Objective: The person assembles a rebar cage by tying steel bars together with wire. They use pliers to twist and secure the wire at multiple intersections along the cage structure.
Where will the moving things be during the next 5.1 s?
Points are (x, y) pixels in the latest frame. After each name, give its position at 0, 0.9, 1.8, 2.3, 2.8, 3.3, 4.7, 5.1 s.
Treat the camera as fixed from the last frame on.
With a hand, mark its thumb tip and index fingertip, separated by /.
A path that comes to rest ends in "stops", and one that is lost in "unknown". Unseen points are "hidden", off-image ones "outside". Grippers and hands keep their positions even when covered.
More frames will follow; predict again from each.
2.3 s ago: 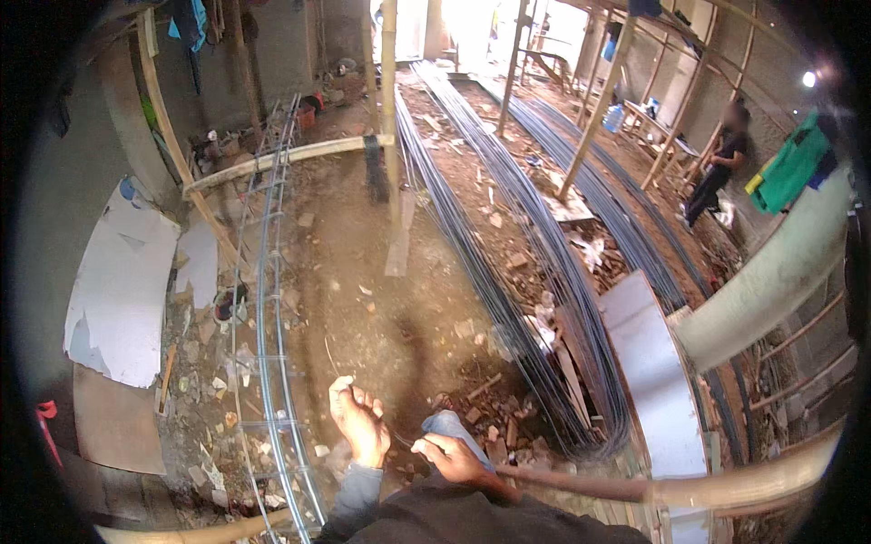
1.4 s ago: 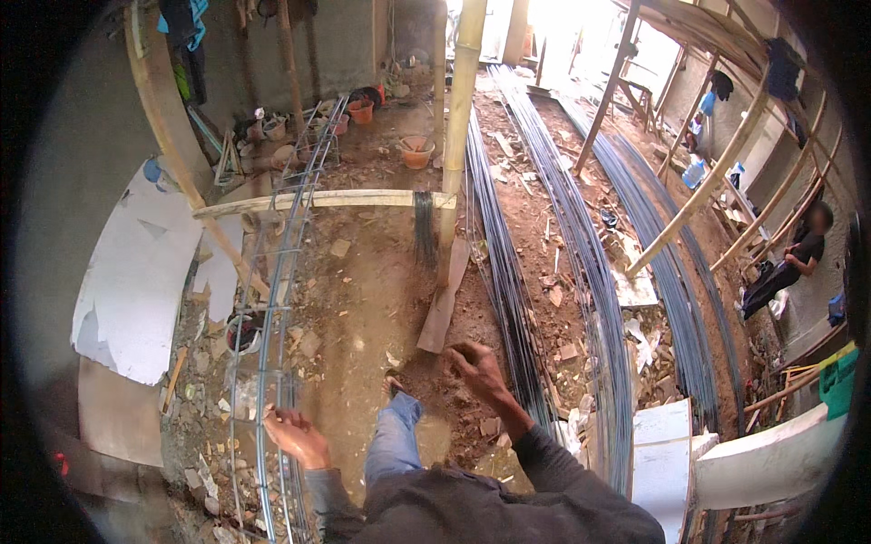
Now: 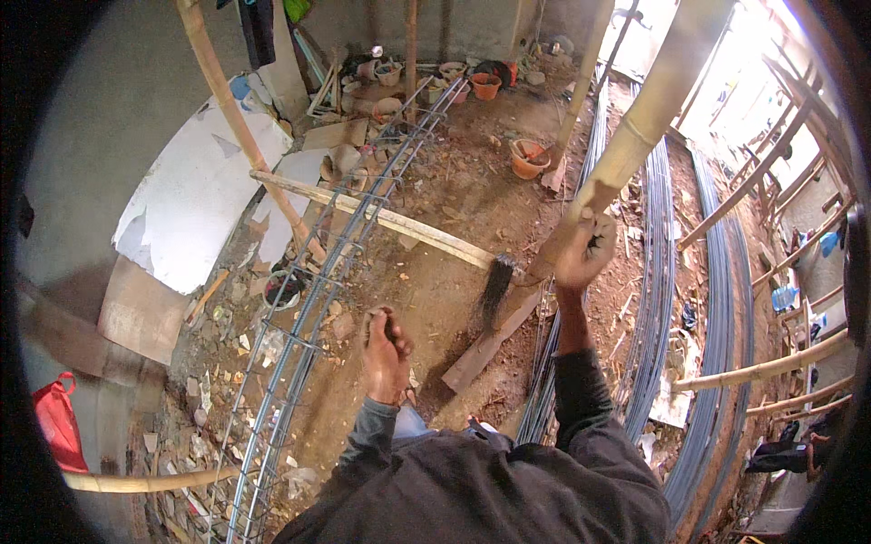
single thin piece of tie wire: (376, 311) hidden hidden hidden (509, 324) hidden hidden hidden
left hand: (379, 313)/(390, 313) (324, 297)/(325, 302) (448, 322)/(449, 341) (394, 269)/(400, 266) (502, 323)/(506, 329) (558, 267)/(559, 279) (326, 429)/(323, 423) (317, 406)/(323, 408)
right hand: (583, 218)/(581, 221) (492, 367)/(484, 364) (465, 390)/(471, 374) (491, 422)/(493, 417) (542, 335)/(540, 323) (566, 348)/(569, 338) (549, 264)/(538, 259) (603, 234)/(591, 232)

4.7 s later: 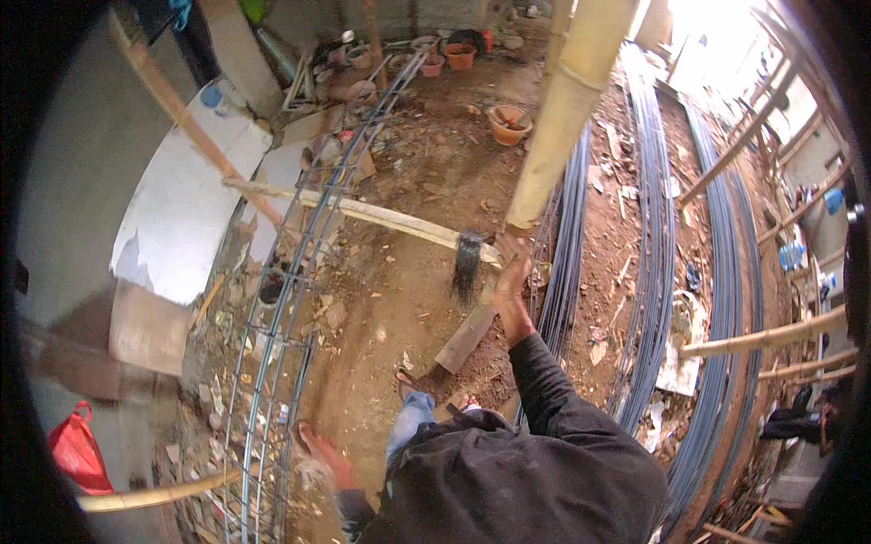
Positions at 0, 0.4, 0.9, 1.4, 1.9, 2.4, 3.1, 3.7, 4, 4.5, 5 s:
small looped bunch of tie wire: hidden hidden hidden hidden hidden hidden hidden hidden hidden (492, 238) (549, 260)
left hand: (302, 424)/(302, 418) (290, 404)/(297, 405) (295, 379)/(304, 381) (293, 394)/(300, 395) (305, 375)/(314, 377) (304, 381)/(313, 383) (321, 352)/(327, 365) (482, 255)/(481, 244) (485, 263)/(499, 249) (492, 275)/(509, 271) (485, 270)/(488, 270)
right hand: (518, 237)/(508, 232) (553, 203)/(538, 202) (488, 238)/(504, 240) (494, 233)/(511, 232) (503, 228)/(509, 226) (496, 240)/(507, 243) (506, 239)/(514, 240) (499, 236)/(501, 235) (509, 233)/(509, 234) (517, 221)/(519, 217) (606, 218)/(593, 212)

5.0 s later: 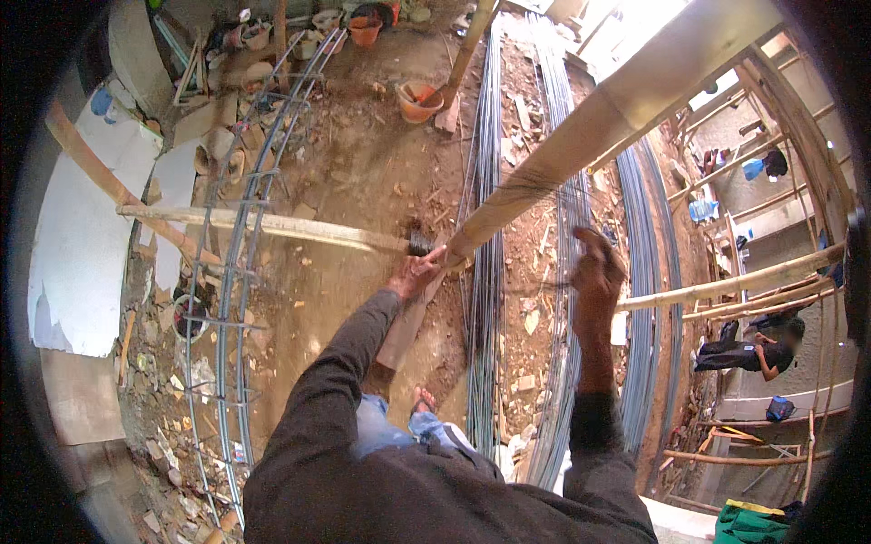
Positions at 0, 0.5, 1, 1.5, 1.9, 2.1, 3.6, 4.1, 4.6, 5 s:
small looped bunch of tie wire: (544, 283) (619, 249) outside (147, 542) outside hidden hidden hidden hidden outside
left hand: (432, 272)/(434, 271) (426, 340)/(418, 320) outside/(360, 536) outside outside outside outside outside outside outside
right hand: (604, 243)/(586, 232) (677, 281)/(634, 247) outside unknown

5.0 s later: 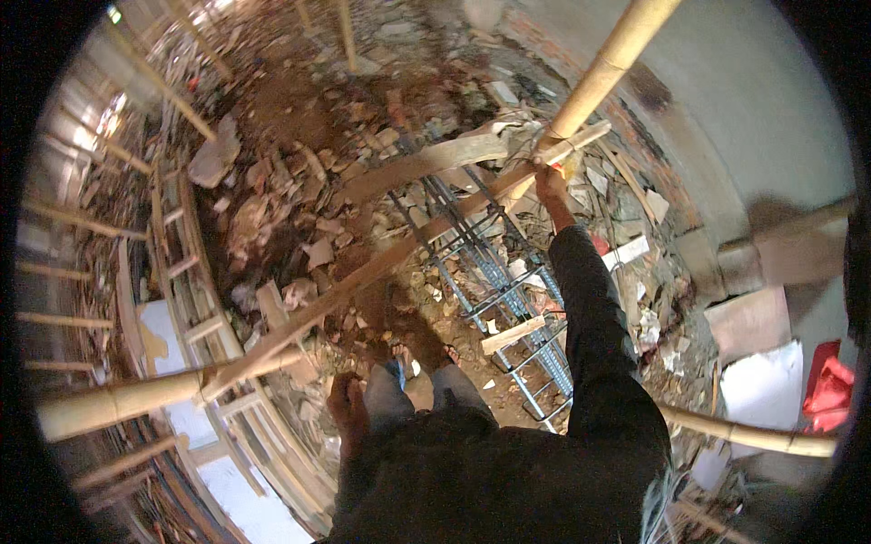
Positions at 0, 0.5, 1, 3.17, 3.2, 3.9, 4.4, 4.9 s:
small looped bunch of tie wire: (524, 152) (558, 159) stops
single thin piece of tie wire: hidden hidden (459, 324) (562, 395) (564, 397) (576, 460) (583, 454) (585, 428)
left hand: (353, 381)/(356, 377) (364, 336)/(371, 332) (435, 329)/(446, 332) (558, 393)/(557, 404) (563, 400)/(562, 408) (576, 457)/(573, 455) (579, 451)/(578, 452) (576, 431)/(577, 428)
right hand: (533, 164)/(538, 167) (536, 241)/(555, 229) (472, 349)/(465, 329) (407, 477)/(413, 465) (410, 479)/(416, 468) (580, 470)/(572, 463) (590, 462)/(583, 457) (597, 428)/(590, 423)

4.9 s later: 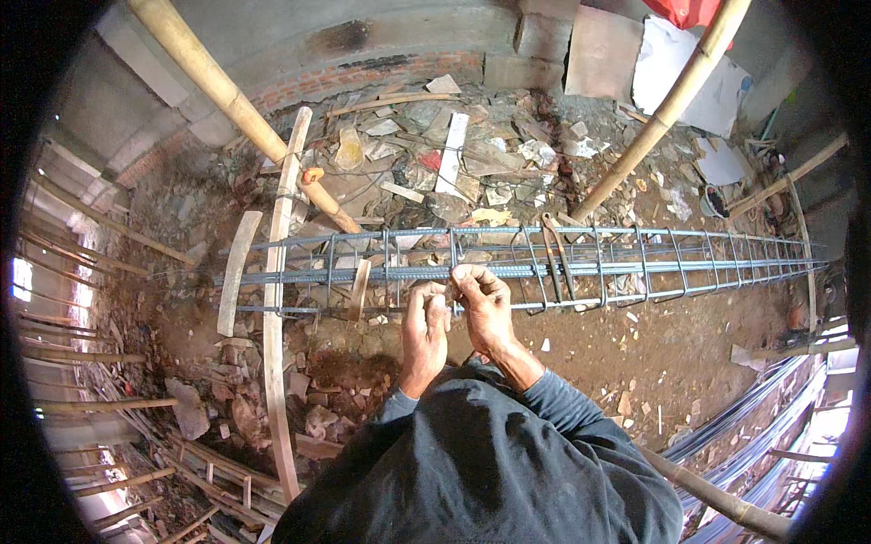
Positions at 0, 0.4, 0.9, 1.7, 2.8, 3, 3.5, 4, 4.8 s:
single thin piece of tie wire: (450, 284) (422, 275) (426, 276) (419, 278) (426, 308) (428, 313) (490, 347) (516, 359) (470, 304)
left hand: (438, 295)/(445, 291) (406, 288)/(414, 288) (407, 294)/(415, 295) (417, 301)/(422, 300) (434, 330)/(427, 325) (425, 327)/(426, 319) (489, 357)/(491, 365) (512, 377)/(521, 379) (465, 299)/(482, 307)
right hand: (460, 273)/(454, 276) (436, 261)/(432, 262) (447, 260)/(444, 257) (427, 273)/(424, 264) (525, 188)/(524, 181) (539, 157)/(538, 151) (602, 155)/(600, 149) (677, 182)/(676, 174) (477, 318)/(477, 309)

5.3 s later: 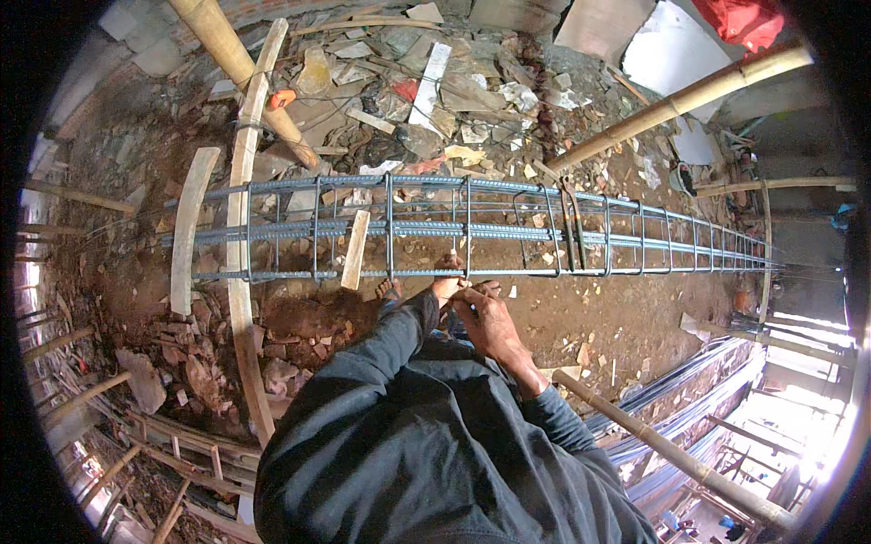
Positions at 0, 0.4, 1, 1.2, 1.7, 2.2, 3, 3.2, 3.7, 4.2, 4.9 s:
short wooden spacer block: (355, 249) (355, 249) (353, 254) (427, 264) (433, 264) (442, 267) stops
single thin piece of tie wire: (460, 276) (439, 289) (407, 309) (396, 315) hidden hidden hidden hidden hidden hidden hidden
left hand: (447, 253)/(464, 261) (446, 259)/(462, 266) (430, 307)/(429, 307) (411, 320)/(407, 311) (414, 280)/(429, 246) (415, 278)/(432, 256) stops
right hand: (459, 307)/(454, 300) (449, 290)/(451, 277) (390, 245)/(381, 237) (461, 267)/(461, 264) (447, 271)/(448, 255) (446, 294)/(467, 279) (460, 277)/(466, 283) (450, 285)/(468, 282) (491, 332)/(511, 316) (435, 305)/(459, 285) (439, 273)/(441, 262)

